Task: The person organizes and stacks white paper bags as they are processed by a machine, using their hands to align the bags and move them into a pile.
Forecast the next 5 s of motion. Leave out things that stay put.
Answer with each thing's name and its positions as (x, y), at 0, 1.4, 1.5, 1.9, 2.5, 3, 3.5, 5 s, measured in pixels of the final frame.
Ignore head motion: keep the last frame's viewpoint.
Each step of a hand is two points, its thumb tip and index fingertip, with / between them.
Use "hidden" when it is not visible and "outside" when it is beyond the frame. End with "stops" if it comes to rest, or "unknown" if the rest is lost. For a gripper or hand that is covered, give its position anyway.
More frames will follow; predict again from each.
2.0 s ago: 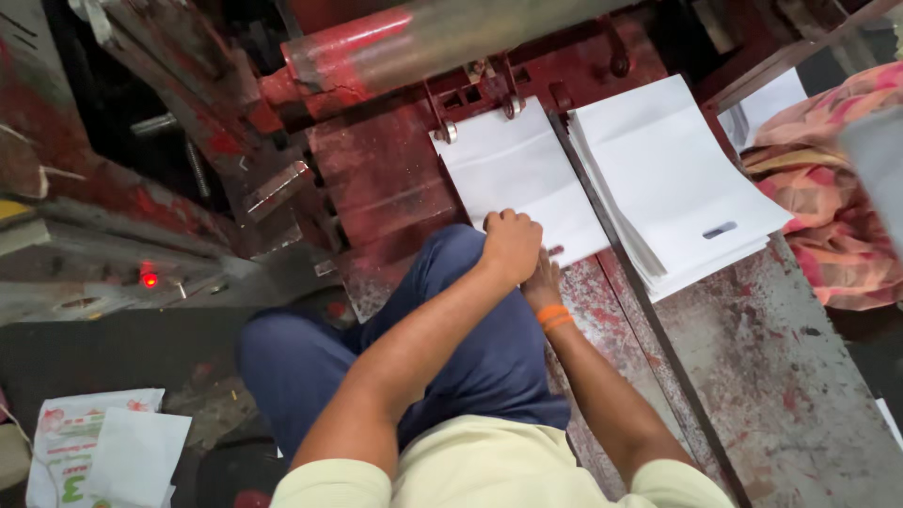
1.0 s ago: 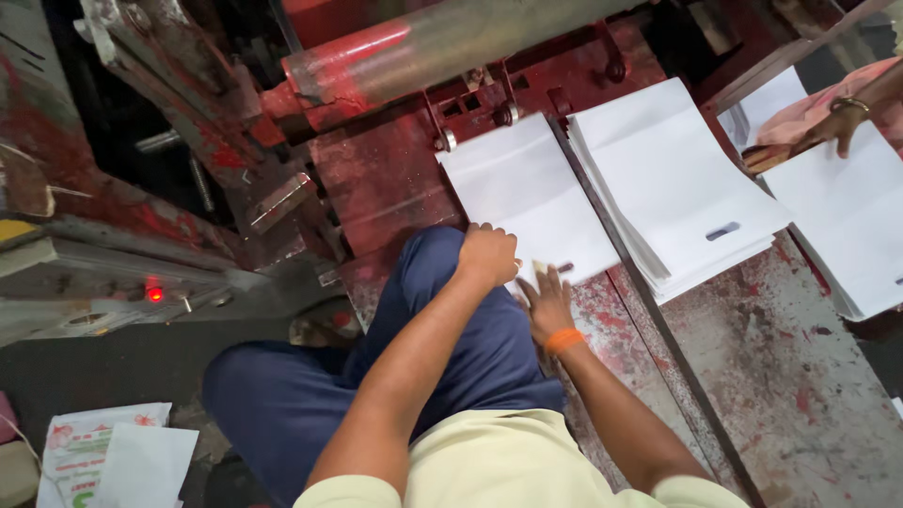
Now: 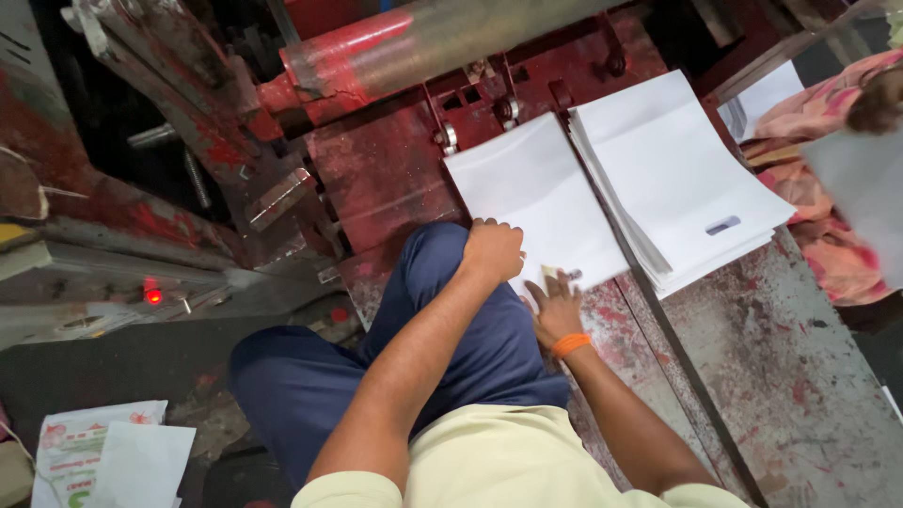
white paper bag: (677, 169) (516, 177) (497, 145) hidden hidden hidden hidden hidden
white paper bag: hidden (678, 174) (678, 174) (587, 186) (501, 152) hidden hidden hidden
white paper bag: hidden hidden hidden (685, 169) (685, 169) (557, 191) (512, 174) hidden
left hand: (521, 255)/(511, 244) (511, 267)/(501, 250) (510, 271)/(507, 257) (527, 248)/(529, 217) (506, 261)/(502, 247) (527, 250)/(520, 240) (507, 252)/(496, 234) (523, 249)/(516, 242)
right hand: (522, 302)/(529, 283) (568, 243)/(583, 217) (619, 232)/(661, 213) (557, 280)/(574, 259) (584, 227)/(616, 205) (552, 288)/(564, 262) (569, 242)/(587, 219) (562, 277)/(576, 257)

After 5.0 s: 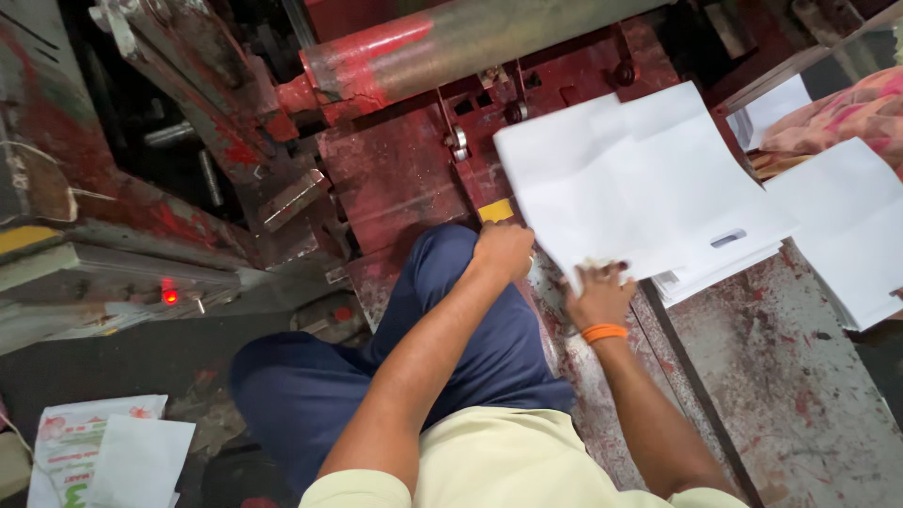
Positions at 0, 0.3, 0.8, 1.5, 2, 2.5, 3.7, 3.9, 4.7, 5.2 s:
white paper bag: (586, 190) (528, 190) (477, 109) hidden hidden hidden hidden hidden hidden hidden
white paper bag: (700, 175) (700, 175) (680, 185) (524, 174) hidden hidden hidden hidden hidden hidden
white paper bag: hidden hidden hidden (687, 183) (623, 183) (523, 180) hidden hidden hidden hidden
white paper bag: hidden hidden hidden hidden hidden hidden (687, 184) (678, 186) (524, 179) hidden
white paper bag: hidden hidden hidden hidden hidden hidden hidden hidden (683, 184) (595, 189)
left hand: (528, 254)/(521, 247) (517, 254)/(511, 239) (522, 264)/(520, 256) (514, 257)/(499, 232) (522, 256)/(520, 251) (508, 256)/(497, 235) (523, 270)/(511, 255) (518, 258)/(515, 253) (509, 259)/(501, 247) (523, 261)/(522, 247)
right hand: (566, 283)/(580, 264) (519, 289)/(525, 265) (636, 252)/(672, 230) (524, 268)/(534, 237) (595, 263)/(621, 241) (519, 279)/(530, 239) (585, 239)/(597, 221) (633, 246)/(671, 224) (547, 253)/(562, 226) (567, 276)/(589, 258)

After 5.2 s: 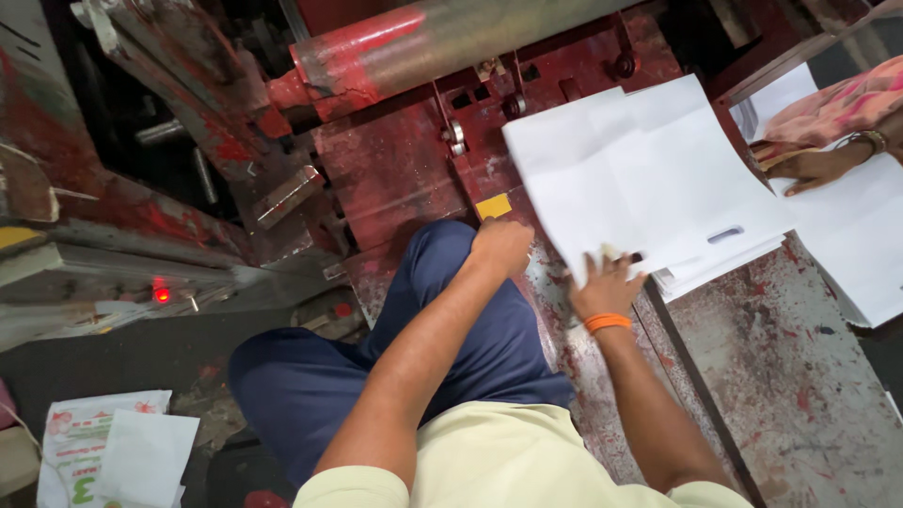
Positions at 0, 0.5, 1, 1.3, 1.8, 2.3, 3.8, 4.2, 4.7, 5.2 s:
white paper bag: (595, 183) (525, 178) hidden hidden hidden hidden hidden hidden hidden hidden
white paper bag: (703, 169) (703, 169) (592, 184) (530, 183) (478, 102) hidden hidden hidden hidden hidden
white paper bag: hidden hidden (693, 173) (693, 173) (681, 178) (533, 191) hidden hidden hidden hidden
white paper bag: hidden hidden hidden hidden hidden hidden (681, 175) (583, 187) (518, 161) hidden
white paper bag: hidden hidden hidden hidden hidden hidden hidden (692, 176) (692, 176) (587, 186)
left hand: (522, 256)/(521, 243) (507, 249)/(496, 236) (524, 256)/(519, 247) (521, 250)/(510, 232) (520, 257)/(517, 251) (519, 243)/(509, 203) (525, 278)/(532, 264) (521, 253)/(544, 196) (516, 256)/(507, 245) (529, 254)/(522, 249)
right hand: (567, 271)/(589, 253) (539, 254)/(549, 233) (563, 273)/(584, 254) (515, 281)/(526, 252) (635, 246)/(679, 223) (518, 286)/(527, 260) (620, 229)/(667, 201) (566, 276)/(585, 253) (546, 247)/(559, 221) (557, 277)/(574, 261)

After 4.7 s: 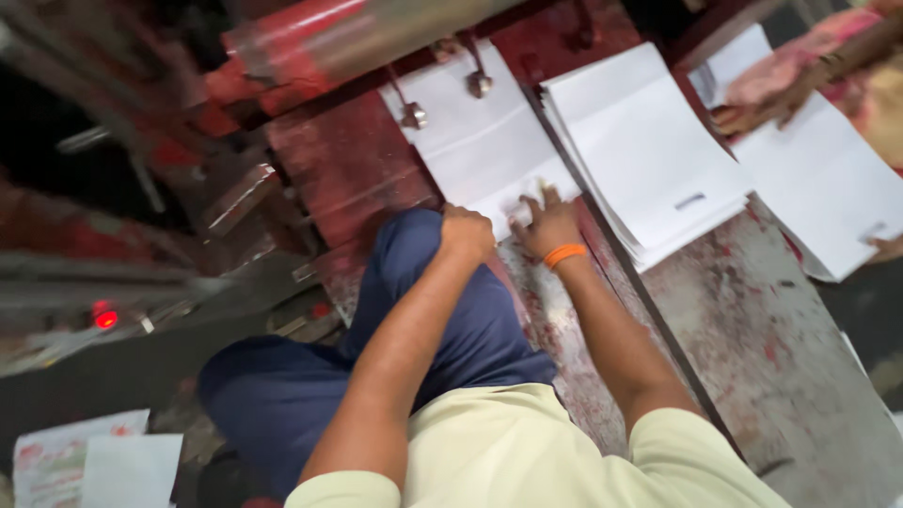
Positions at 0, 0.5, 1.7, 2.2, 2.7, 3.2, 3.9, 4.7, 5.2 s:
white paper bag: (646, 144) (546, 159) hidden hidden hidden hidden hidden hidden hidden
white paper bag: hidden (659, 140) (504, 179) (443, 100) hidden hidden hidden hidden hidden
white paper bag: hidden hidden (641, 140) (635, 140) (511, 178) (453, 117) hidden hidden hidden
white paper bag: hidden hidden hidden hidden (638, 138) (638, 138) (487, 163) hidden hidden
white paper bag: hidden hidden hidden hidden hidden hidden (640, 142) (527, 184) (469, 140)
right hand: (517, 225)/(528, 197) (531, 254)/(547, 236) (500, 271)/(516, 250) (580, 206)/(624, 178) (505, 266)/(517, 244) (576, 209)/(618, 180) (493, 263)/(499, 229) (507, 273)/(525, 252) (553, 207)/(580, 180)

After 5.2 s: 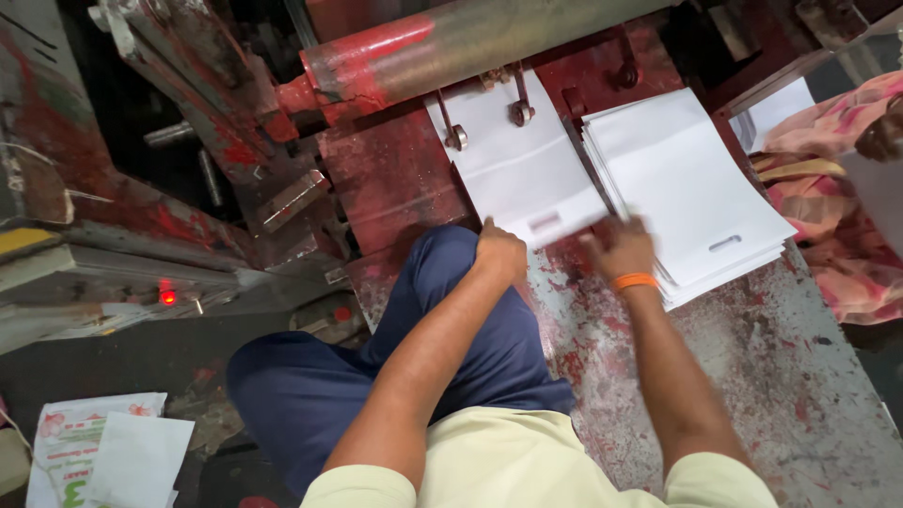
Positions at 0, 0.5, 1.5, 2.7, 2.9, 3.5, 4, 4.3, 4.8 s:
white paper bag: (686, 183) (575, 206) hidden hidden hidden hidden hidden hidden hidden
white paper bag: hidden (696, 179) (584, 200) hidden hidden hidden hidden hidden hidden
white paper bag: hidden hidden (699, 182) (541, 204) (529, 178) hidden hidden hidden hidden
white paper bag: hidden hidden hidden hidden hidden (614, 188) (528, 178) (490, 113) hidden
white paper bag: hidden hidden hidden hidden hidden (710, 180) (710, 180) (695, 182) (543, 205)
left hand: (513, 261)/(509, 252) (528, 257)/(525, 250) (530, 254)/(538, 215) (528, 255)/(519, 242) (520, 259)/(504, 230) (523, 259)/(520, 250) (524, 241)/(508, 217) (516, 267)/(512, 253) (528, 249)/(523, 241)
right hand: (586, 238)/(615, 215) (543, 291)/(560, 271) (552, 283)/(571, 264) (521, 299)/(530, 273) (521, 275)/(527, 241) (586, 263)/(602, 243) (523, 255)/(530, 220) (649, 248)/(696, 219) (521, 295)/(526, 272)

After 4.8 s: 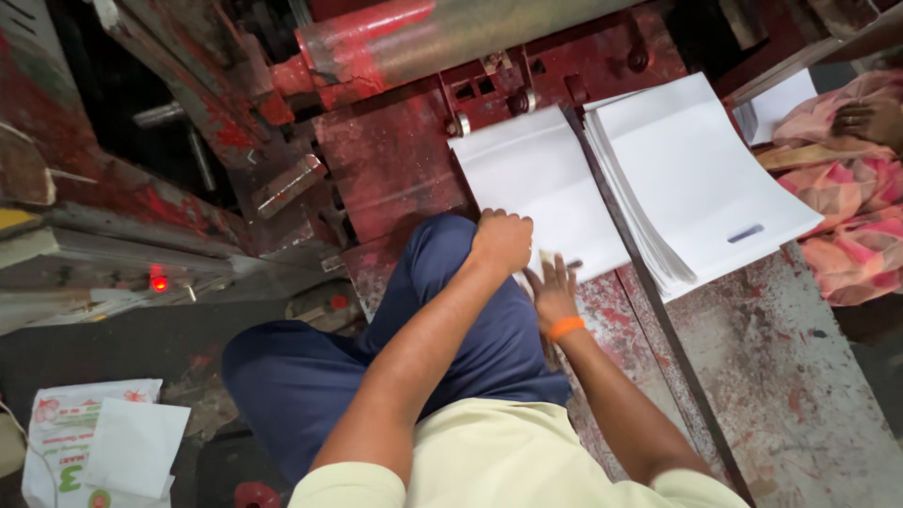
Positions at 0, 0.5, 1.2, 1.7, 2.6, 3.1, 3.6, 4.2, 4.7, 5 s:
white paper bag: (539, 198) (487, 108) hidden hidden hidden hidden hidden hidden hidden hidden
white paper bag: (700, 174) (691, 169) (523, 173) hidden hidden hidden hidden hidden hidden hidden
white paper bag: hidden hidden (697, 178) (666, 180) (484, 105) hidden hidden hidden hidden hidden
white paper bag: hidden hidden hidden hidden (693, 174) (537, 199) (493, 117) hidden hidden hidden
white paper bag: hidden hidden hidden hidden hidden (695, 171) (696, 171) (532, 182) (481, 99) hidden
white paper bag: hidden hidden hidden hidden hidden hidden hidden (697, 175) (695, 174) (580, 186)
left hand: (525, 242)/(520, 233) (513, 259)/(509, 250) (514, 241)/(504, 217) (521, 255)/(516, 247) (513, 253)/(511, 248) (529, 245)/(523, 238) (515, 261)/(514, 254) (524, 241)/(515, 221) (517, 259)/(510, 246) (528, 253)/(520, 244)
right hand: (518, 288)/(523, 265) (637, 232)/(681, 202) (515, 262)/(527, 230) (618, 247)/(649, 228) (645, 246)/(693, 217) (519, 289)/(527, 268) (635, 225)/(677, 204) (513, 275)/(526, 246) (647, 246)/(685, 219) (555, 271)/(576, 253)

